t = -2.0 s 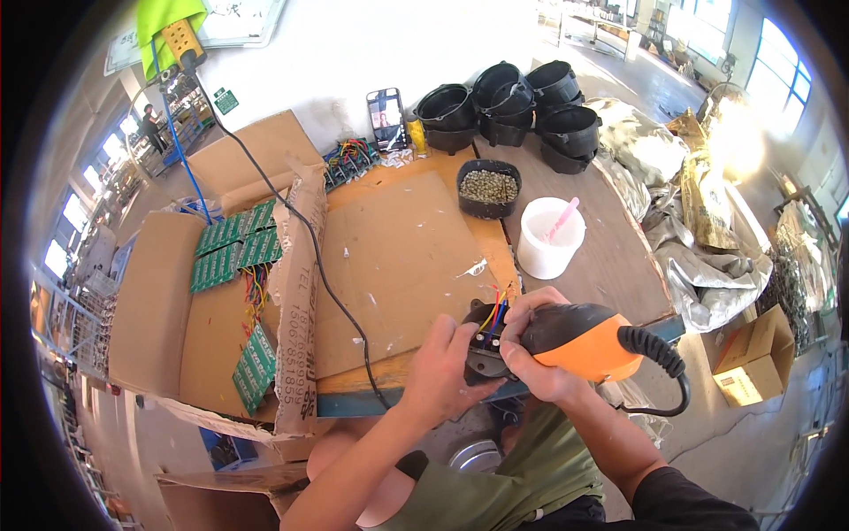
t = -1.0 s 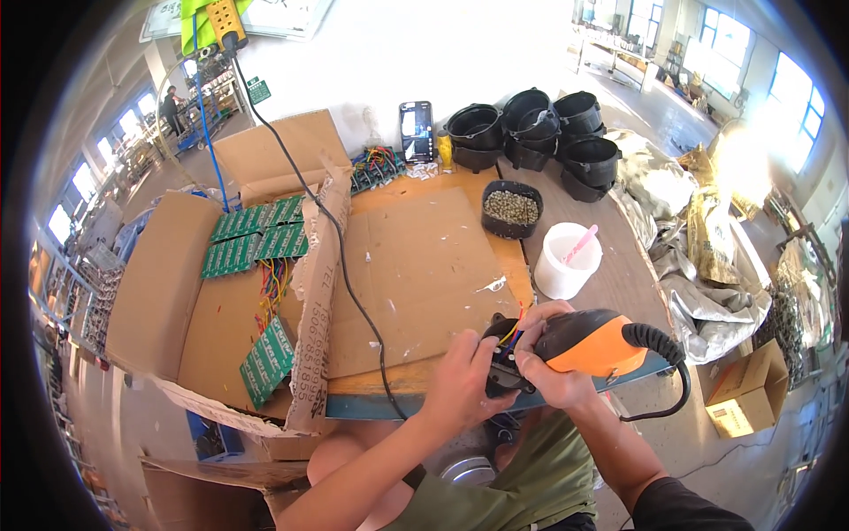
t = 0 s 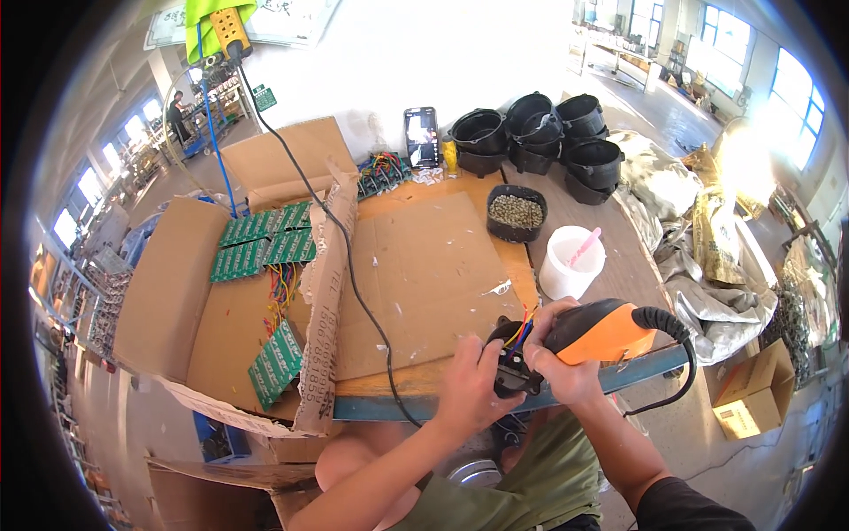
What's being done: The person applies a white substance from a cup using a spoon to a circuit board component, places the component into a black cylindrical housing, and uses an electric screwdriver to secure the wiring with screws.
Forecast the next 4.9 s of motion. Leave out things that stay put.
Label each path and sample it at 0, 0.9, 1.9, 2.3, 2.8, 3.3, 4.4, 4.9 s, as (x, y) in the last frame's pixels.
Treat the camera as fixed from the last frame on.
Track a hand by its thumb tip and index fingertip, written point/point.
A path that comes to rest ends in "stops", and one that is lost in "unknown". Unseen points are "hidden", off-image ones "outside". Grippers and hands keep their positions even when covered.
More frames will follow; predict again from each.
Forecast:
orange and black electric screwdriver: (597, 332) (597, 330) (604, 334) (603, 334) (619, 333) (664, 328) (640, 354) (641, 365)
left hand: (516, 393)/(501, 343) (518, 394)/(506, 343) (515, 391)/(502, 342) (513, 393)/(502, 343) (524, 385)/(498, 334) (415, 332)/(421, 320) (459, 333)/(478, 348) (461, 335)/(479, 351)
right hand: (529, 350)/(541, 324) (531, 349)/(541, 321) (534, 351)/(541, 331) (533, 348)/(544, 326) (541, 349)/(551, 311) (616, 335)/(629, 297) (603, 353)/(623, 320) (610, 368)/(629, 334)

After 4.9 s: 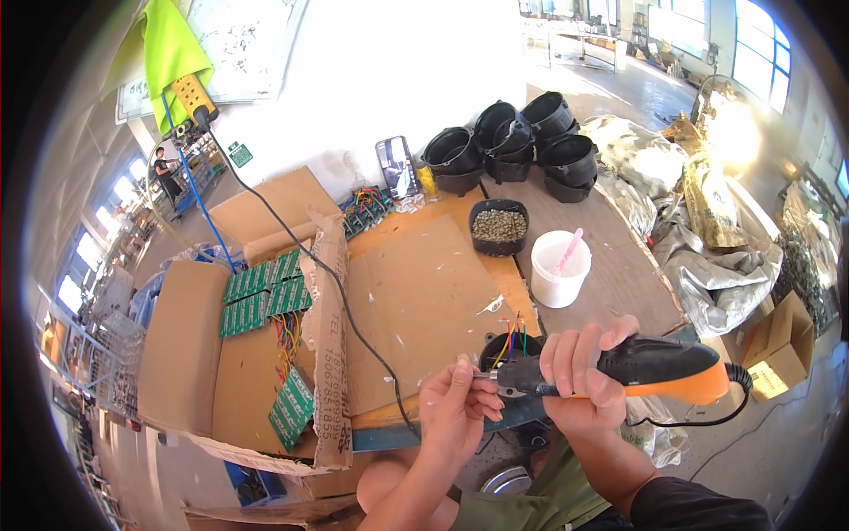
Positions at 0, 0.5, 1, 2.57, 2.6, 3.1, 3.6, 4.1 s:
orange and black electric screwdriver: (626, 369) (628, 359) (669, 349) (618, 382) (617, 381) (659, 381) (644, 363) (648, 343)
black cylindrical housing with colored wires: (509, 364) (509, 364) (518, 366) (531, 370) (530, 371) (534, 367) (540, 364) (541, 365)
left hand: (456, 359)/(476, 372) (454, 365)/(474, 368) (532, 401)/(482, 322) (557, 392)/(504, 338) (558, 392)/(504, 337) (555, 385)/(500, 328) stops
right hand: (593, 378)/(611, 340) (615, 361)/(626, 327) (649, 352)/(657, 321) (539, 380)/(551, 358) (540, 379)/(552, 357) (583, 381)/(599, 346) (576, 366)/(588, 335) (580, 355)/(590, 322)

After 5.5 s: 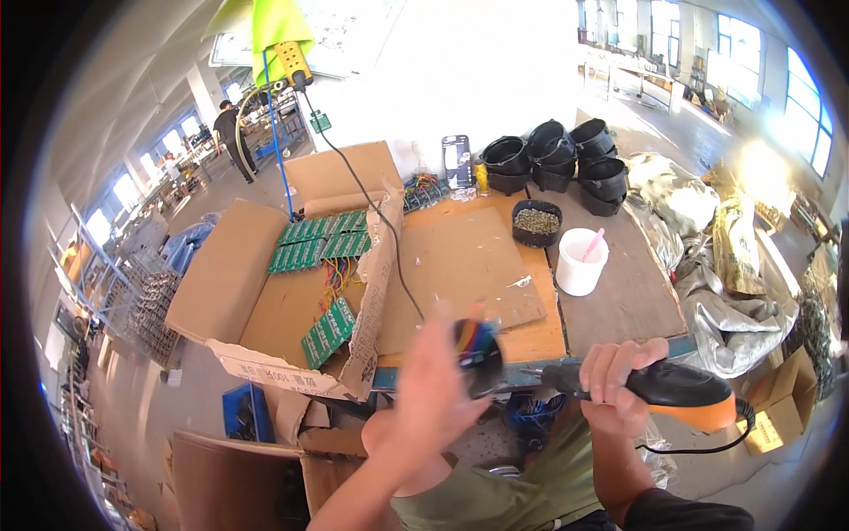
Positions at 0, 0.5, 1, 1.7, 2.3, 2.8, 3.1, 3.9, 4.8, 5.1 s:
orange and black electric screwdriver: (657, 386) (633, 311) (621, 318) stops
green circuit board with colored wires and metal plate: hidden hidden hidden hidden (331, 324) hidden hidden hidden (477, 341) (506, 345)
left hand: (486, 393)/(438, 314) (282, 503)/(247, 512) outside (334, 359)/(319, 319) (337, 323)/(307, 299) (333, 315)/(315, 302) (333, 311)/(315, 292) (338, 313)/(314, 280) (458, 319)/(452, 308) (483, 324)/(483, 321)
right hand: (626, 392)/(644, 354) (636, 289)/(616, 313) (623, 317)/(609, 326) (341, 313)/(353, 303) (307, 294)/(324, 295) (314, 295)/(319, 294) (305, 291)/(310, 291) (303, 289)/(306, 291) (481, 290)/(465, 328) (502, 310)/(481, 321)

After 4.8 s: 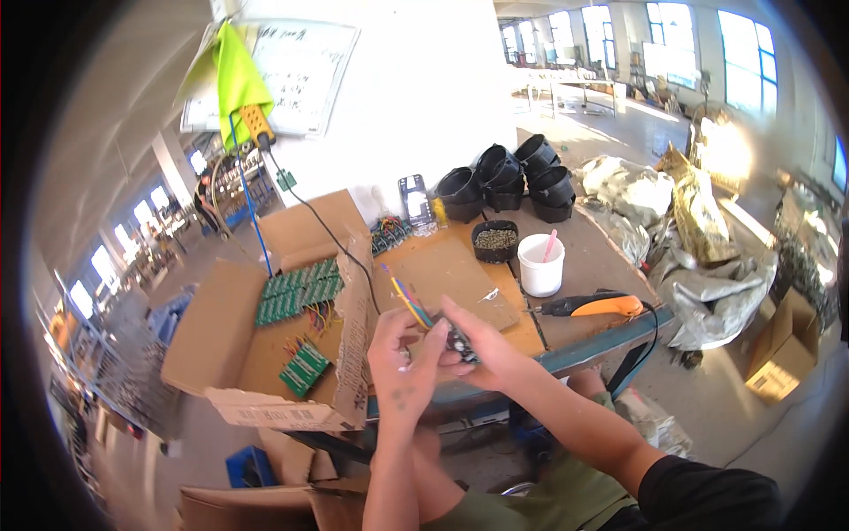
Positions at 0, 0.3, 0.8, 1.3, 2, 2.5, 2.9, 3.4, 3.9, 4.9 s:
green circuit board with colored wires and metal plate: (455, 342) (483, 343) (488, 332) (496, 339) (498, 336) (498, 339) (495, 339) (499, 371) (484, 307) (508, 284)
left hand: (434, 325)/(427, 317) (458, 328)/(458, 326) (471, 326)/(470, 319) (482, 331)/(479, 322) (482, 338)/(474, 327) (489, 351)/(481, 337) (537, 378)/(536, 361) (510, 359)/(515, 352) (509, 322)/(489, 293) (537, 282)/(510, 281)
right hand: (450, 295)/(441, 332) (472, 312)/(456, 327) (482, 313)/(468, 316) (494, 314)/(480, 315) (508, 303)/(484, 306) (513, 307)/(487, 317) (506, 310)/(487, 328) (549, 243)/(551, 240) (544, 238)/(547, 236) (582, 227)/(583, 235)

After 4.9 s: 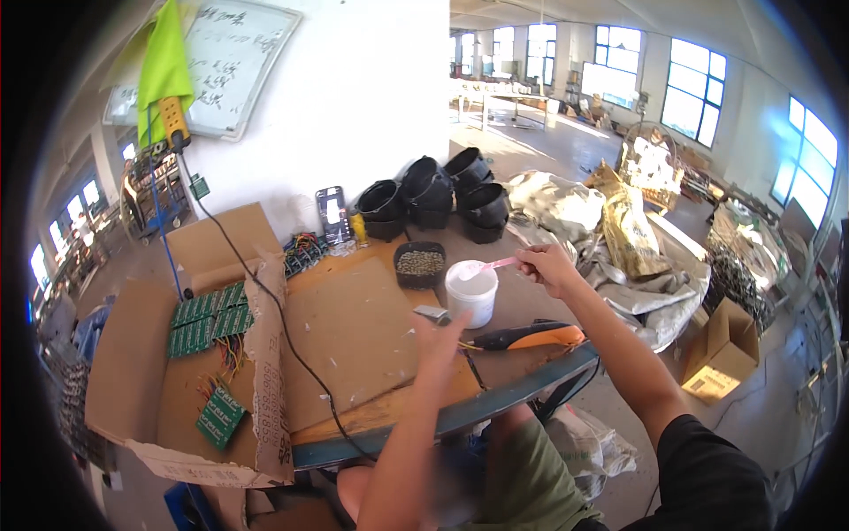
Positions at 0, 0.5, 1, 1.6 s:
green circuit board with colored wires and metal plate: (432, 316) (447, 312) (448, 332) (436, 332)
pink plastic spoon: (494, 265) (500, 265) (476, 307) (489, 324)
left hand: (466, 314)/(435, 312) (469, 330)/(442, 301) (465, 361)/(444, 306) (456, 362)/(439, 307)
right hand: (515, 252)/(515, 260) (528, 270)/(520, 269) (503, 309)/(497, 306) (523, 311)/(517, 311)

